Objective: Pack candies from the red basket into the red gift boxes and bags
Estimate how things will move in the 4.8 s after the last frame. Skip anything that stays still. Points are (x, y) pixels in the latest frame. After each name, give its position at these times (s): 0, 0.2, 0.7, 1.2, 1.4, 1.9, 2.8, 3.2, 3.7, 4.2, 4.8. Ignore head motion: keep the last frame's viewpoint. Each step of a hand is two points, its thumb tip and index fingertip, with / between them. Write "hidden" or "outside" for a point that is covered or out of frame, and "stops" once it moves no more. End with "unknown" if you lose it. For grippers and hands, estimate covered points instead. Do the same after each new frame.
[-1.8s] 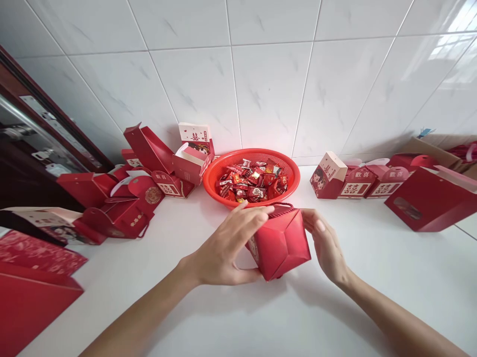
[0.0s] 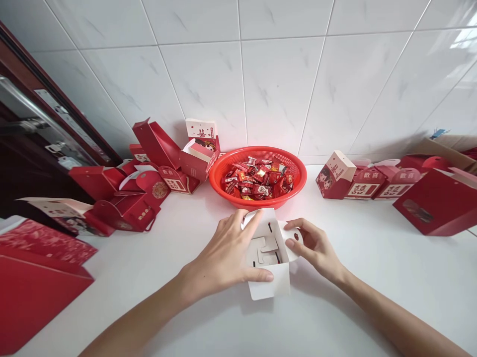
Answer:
red gift box with cord handles: (267, 254) (261, 258) (257, 257) (257, 249) (258, 245) stops
dark red candy packet with white label: hidden hidden hidden hidden hidden hidden hidden hidden (261, 174) (262, 166) (282, 160)
left hand: (274, 276)/(266, 210) (266, 281)/(263, 209) (262, 275)/(252, 204) (250, 272)/(244, 213) (254, 262)/(245, 208) (249, 255)/(241, 204) (249, 174)/(255, 175) (261, 196)/(256, 192) (261, 177)/(262, 171) (263, 169)/(265, 164) (250, 162)/(256, 162)
right hand: (286, 237)/(286, 233) (283, 245)/(282, 236) (277, 272)/(271, 236) (273, 268)/(272, 222) (275, 259)/(274, 220) (289, 256)/(286, 216) (285, 230)/(284, 236) (285, 230)/(285, 237) (285, 229)/(284, 236) (295, 190)/(293, 190) (285, 155)/(290, 161)

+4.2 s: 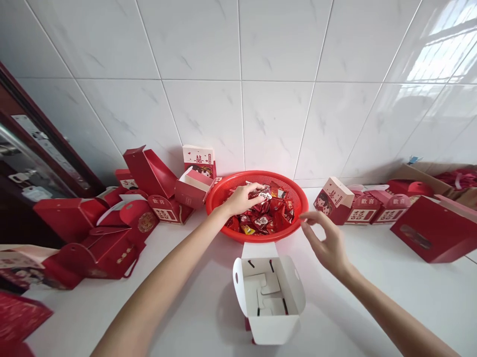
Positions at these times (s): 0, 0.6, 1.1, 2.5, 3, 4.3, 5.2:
dark red candy packet with white label: (263, 194) (285, 190) (293, 195) (290, 193) (289, 193) (284, 195) (294, 193)
red and gold candy packet: hidden hidden hidden hidden (247, 192) (267, 196) (289, 191)
left hand: (264, 198)/(266, 192) (250, 190)/(256, 189) (255, 209)/(262, 211) (240, 190)/(244, 187) (242, 192)/(247, 189) (276, 188)/(273, 190) (257, 211)/(259, 208)
right hand: (302, 222)/(298, 222) (288, 185)/(293, 190) (292, 186)/(294, 191) (292, 180)/(290, 190) (290, 181)/(289, 190) (284, 185)/(283, 191) (294, 180)/(293, 187)

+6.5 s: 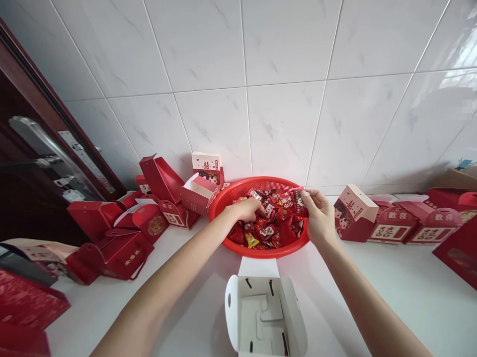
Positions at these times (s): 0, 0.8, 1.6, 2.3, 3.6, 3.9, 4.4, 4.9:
dark red candy packet with white label: (300, 202) (299, 206) (286, 267) (294, 267) (297, 277) (293, 284) (299, 269) (298, 275)
red and gold candy packet: (297, 199) (295, 203) (270, 252) (275, 252) (276, 269) (272, 268) (276, 288) (281, 333)
flat red candy packet with white lettering: hidden (258, 202) (260, 306) (280, 330) hidden (292, 331) stops
right hand: (301, 189)/(300, 195) (298, 190)/(296, 197) (274, 246)/(277, 247) (282, 258)/(277, 257) (289, 273)/(284, 282) (278, 267)/(284, 277) (288, 259)/(296, 261) (290, 263)/(298, 271)

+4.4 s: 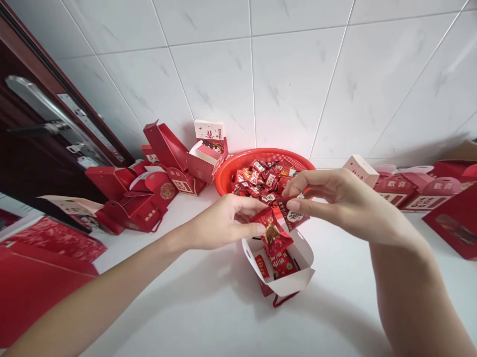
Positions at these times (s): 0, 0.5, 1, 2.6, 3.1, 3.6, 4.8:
red gift box with cord handles: (279, 265) (279, 265) (279, 265) (272, 258) (278, 261) (280, 266) (273, 278)
dark red candy packet with white label: (294, 213) (293, 219) (273, 238) hidden (271, 254) (271, 254) hidden
red and gold candy packet: (274, 230) (276, 265) (268, 272) (268, 272) (268, 272) (268, 272) hidden
left hand: (272, 228)/(279, 223) (263, 263)/(266, 269) (252, 229)/(249, 242) (250, 260)/(256, 256) (247, 259)/(262, 252) (255, 267)/(260, 265) (253, 276)/(262, 246)
right hand: (285, 205)/(292, 209) (286, 210)/(293, 216) (276, 230)/(275, 237) (285, 273)/(286, 281) (313, 231)/(304, 235) (311, 247)/(324, 256) (298, 270)/(297, 245)

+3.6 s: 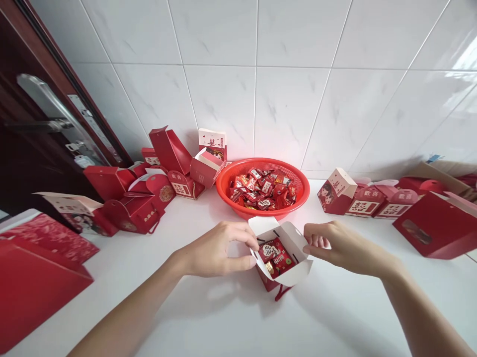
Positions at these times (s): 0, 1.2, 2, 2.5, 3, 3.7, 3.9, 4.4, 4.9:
red gift box with cord handles: (279, 258) (273, 269) (275, 269) (275, 268) (276, 273) (280, 265) stops
left hand: (257, 260)/(260, 259) (254, 269)/(262, 243) (273, 261)/(272, 236) (277, 264)/(275, 237) (276, 283)/(285, 242) (280, 285)/(276, 247) (280, 282)/(275, 248) (275, 288)/(275, 242) (272, 281)/(273, 245)
right hand: (304, 244)/(315, 251) (293, 263)/(291, 243) (291, 266)/(291, 250) (282, 276)/(279, 255) (277, 294)/(277, 252) (287, 286)/(286, 240) (289, 283)/(284, 243) (290, 286)/(285, 241) (292, 277)/(286, 239)

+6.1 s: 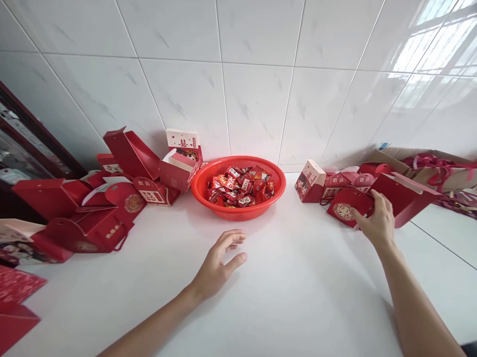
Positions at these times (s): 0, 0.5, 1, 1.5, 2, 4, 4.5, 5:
red gift box with cord handles: (350, 207) (342, 216) (337, 213) (356, 208) (365, 206) (362, 210) stops
plain red tapered gift bag: (13, 325) (13, 325) (13, 325) (13, 325) (13, 325) outside (137, 289) (258, 242)
left hand: (246, 251)/(248, 242) (245, 251)/(247, 244) (247, 252)/(247, 246) (245, 252)/(247, 246) (246, 252)/(247, 245) outside/(1, 269) (130, 253)/(157, 230) (245, 229)/(244, 195)
right hand: (348, 205)/(363, 191) (362, 207)/(363, 208) (321, 215)/(318, 207) (316, 216)/(315, 204) (322, 212)/(322, 204) (252, 317)/(261, 332) (254, 308)/(251, 316) (274, 250)/(269, 243)

